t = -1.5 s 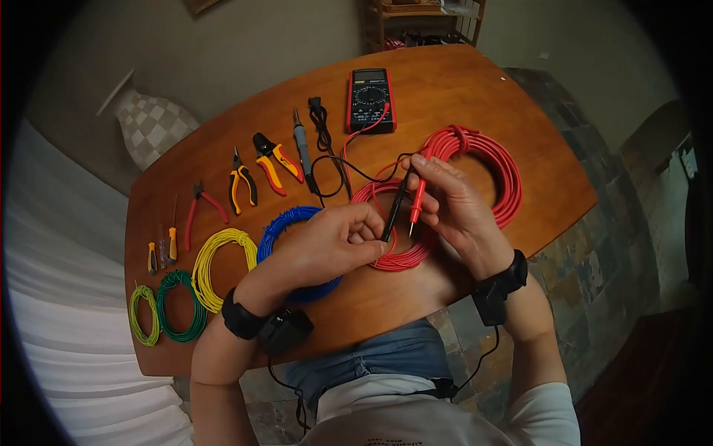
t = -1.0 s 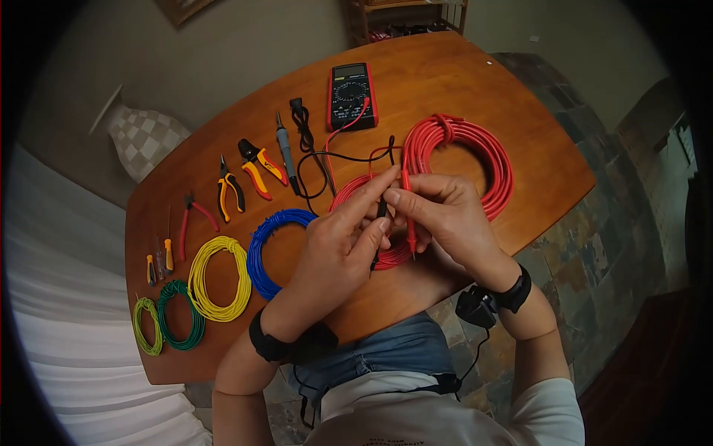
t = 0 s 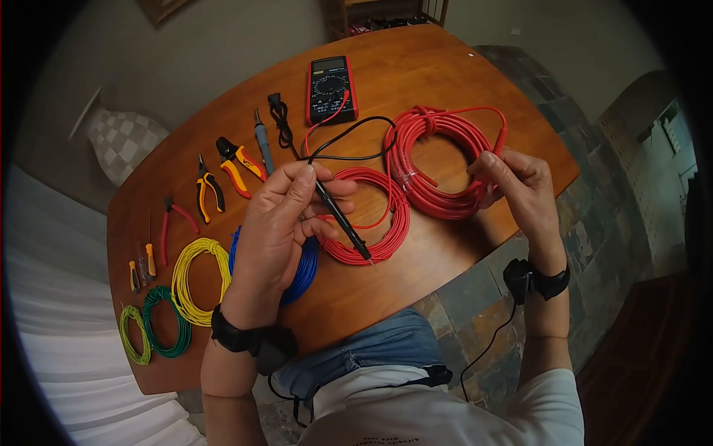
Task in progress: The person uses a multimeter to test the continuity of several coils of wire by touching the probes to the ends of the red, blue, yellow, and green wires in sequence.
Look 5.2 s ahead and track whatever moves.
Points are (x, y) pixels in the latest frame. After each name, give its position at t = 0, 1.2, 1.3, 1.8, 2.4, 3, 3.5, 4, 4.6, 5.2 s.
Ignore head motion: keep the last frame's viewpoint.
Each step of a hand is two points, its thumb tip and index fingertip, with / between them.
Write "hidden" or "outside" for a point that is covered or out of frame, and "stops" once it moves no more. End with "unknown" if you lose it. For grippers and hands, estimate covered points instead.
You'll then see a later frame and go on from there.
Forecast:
black multimeter probe: (341, 219) (400, 223) (398, 234) (398, 195) (402, 166) (397, 171) (403, 174) (414, 180) (400, 173) (409, 178)
red multimeter probe: (496, 158) (460, 231) (460, 238) (486, 169) (485, 100) (486, 103) (484, 102) (487, 102) (503, 103) (488, 104)
left hand: (300, 167)/(327, 172) (371, 187)/(377, 193) (376, 196)/(382, 207) (393, 189)/(406, 186) (410, 161)/(417, 158) (412, 176)/(410, 165) (418, 180)/(417, 167) (427, 187)/(432, 177) (418, 179)/(419, 166) (426, 185)/(428, 175)
right hand: (485, 155)/(477, 173) (422, 250)/(431, 243) (421, 255)/(431, 243) (474, 174)/(459, 171) (492, 88)/(480, 97) (477, 93)/(472, 103) (477, 94)/(470, 102) (476, 94)/(470, 102) (495, 90)/(486, 98) (477, 94)/(470, 103)

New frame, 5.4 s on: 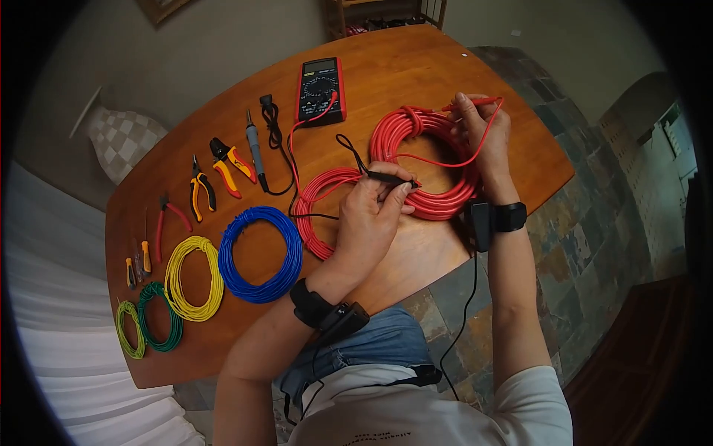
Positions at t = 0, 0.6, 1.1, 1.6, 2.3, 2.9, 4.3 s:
black multimeter probe: (390, 178) (165, 145) (226, 200) (213, 230) (248, 234) (280, 236) (278, 241)
red multimeter probe: (472, 103) (449, 64) (364, 101) (368, 116) (369, 121) (369, 122) (435, 165)
left hand: (406, 186)/(407, 176) (165, 142)/(169, 133) (241, 205)/(236, 176) (178, 195)/(229, 184) (213, 202)/(256, 204) (268, 219)/(293, 212) (259, 230)/(282, 216)
right hand: (461, 93)/(457, 103) (478, 69)/(453, 55) (371, 90)/(348, 99) (373, 104)/(349, 114) (375, 109)/(351, 120) (374, 111)/(350, 124) (424, 158)/(422, 163)

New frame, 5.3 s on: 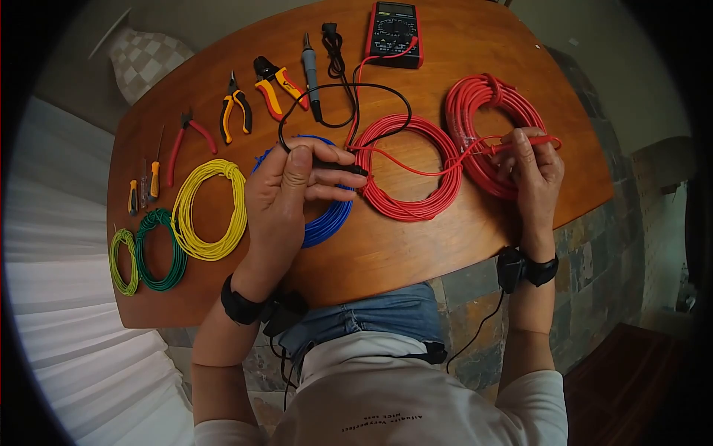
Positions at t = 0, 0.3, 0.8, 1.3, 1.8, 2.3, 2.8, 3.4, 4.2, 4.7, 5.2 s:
black multimeter probe: (329, 164) (330, 164) (330, 163) (306, 152) (331, 163) (330, 163) (334, 164) (283, 142) (194, 161) stops
red multimeter probe: (524, 143) (524, 143) (526, 144) (535, 143) (528, 145) (526, 146) (526, 146) (542, 148) (301, 129) (308, 127) (308, 127)
left hand: (296, 145)/(327, 156) (298, 146)/(328, 155) (296, 145)/(328, 152) (263, 136)/(300, 141) (300, 143)/(334, 153) (297, 144)/(328, 152) (301, 145)/(330, 154) (240, 127)/(279, 129) (170, 151)/(199, 149) stops
right hand: (519, 132)/(509, 140) (520, 133)/(510, 138) (520, 134)/(510, 139) (545, 134)/(526, 132) (526, 134)/(516, 139) (521, 135)/(511, 142) (519, 135)/(510, 141) (550, 137)/(535, 139) (281, 138)/(287, 145) (286, 136)/(291, 143) unknown

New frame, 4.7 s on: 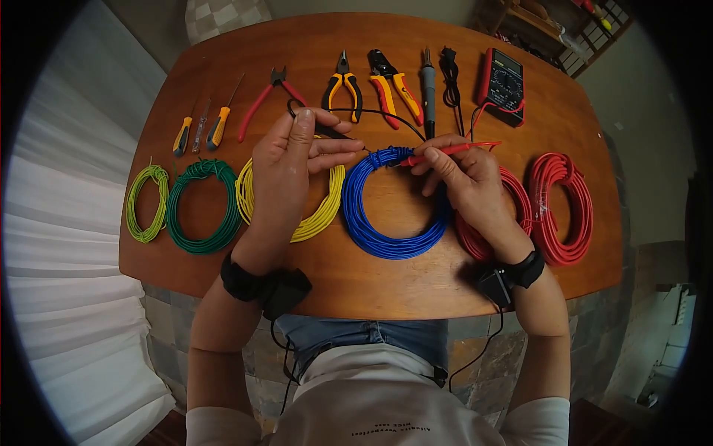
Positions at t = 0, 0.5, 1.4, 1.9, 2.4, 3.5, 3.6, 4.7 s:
black multimeter probe: (326, 130) (326, 130) (320, 128) (321, 130) (322, 131) (221, 136) (220, 137) (192, 169)
red multimeter probe: (448, 152) (449, 152) (450, 153) (450, 152) (449, 152) (353, 130) stops

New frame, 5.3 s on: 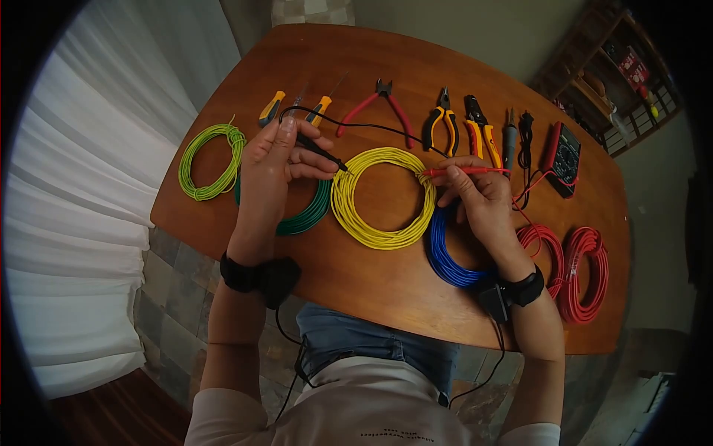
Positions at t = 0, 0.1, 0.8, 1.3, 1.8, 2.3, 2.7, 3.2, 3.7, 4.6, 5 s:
black multimeter probe: (315, 148) (315, 148) (309, 144) (312, 147) (311, 148) (284, 130) (234, 109) (233, 111) (232, 114) (232, 113) (225, 111)
red multimeter probe: (465, 171) (464, 171) (466, 172) (464, 171) (465, 172) (493, 159) (368, 90) (317, 122) (321, 123) (325, 123) (327, 118)
right hand: (453, 167)/(443, 167) (453, 167)/(443, 167) (454, 168)/(445, 166) (452, 168)/(443, 166) (452, 169)/(443, 165) (483, 154)/(471, 145) (357, 89)/(345, 93) (301, 124)/(297, 123) (306, 126)/(302, 123) (309, 124)/(306, 121) (313, 119)/(309, 115)

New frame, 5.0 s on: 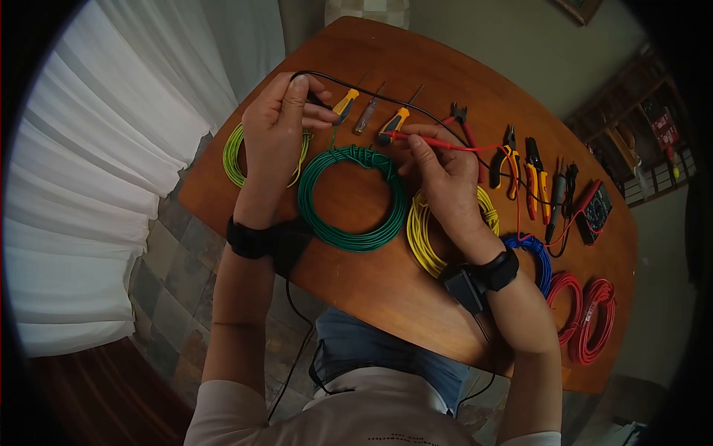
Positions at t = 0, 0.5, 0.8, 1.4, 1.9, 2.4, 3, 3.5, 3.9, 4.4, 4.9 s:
black multimeter probe: (316, 101) (319, 106) (317, 104) (319, 84) (440, 60) (334, 35) (298, 78) (296, 71) (298, 76) (299, 77) (297, 67)
red multimeter probe: (426, 140) (420, 144) (419, 145) (437, 139) (386, 217) (367, 171) (349, 117) stops
left hand: (301, 77)/(321, 88) (311, 82)/(326, 95) (308, 81)/(324, 94) (307, 58)/(328, 72) (462, 27)/(449, 58) outside/(352, 35) (306, 54)/(310, 74) (303, 45)/(308, 66) (305, 50)/(310, 70) (304, 52)/(311, 70) (299, 44)/(309, 60)
right hand: (413, 139)/(404, 131) (406, 143)/(397, 137) (406, 144)/(397, 138) (421, 135)/(418, 119) (383, 206)/(385, 188) (346, 183)/(342, 165) (338, 120)/(338, 119) (336, 124)/(336, 124) (337, 125)/(337, 123) (335, 122)/(334, 127) (340, 116)/(337, 121)

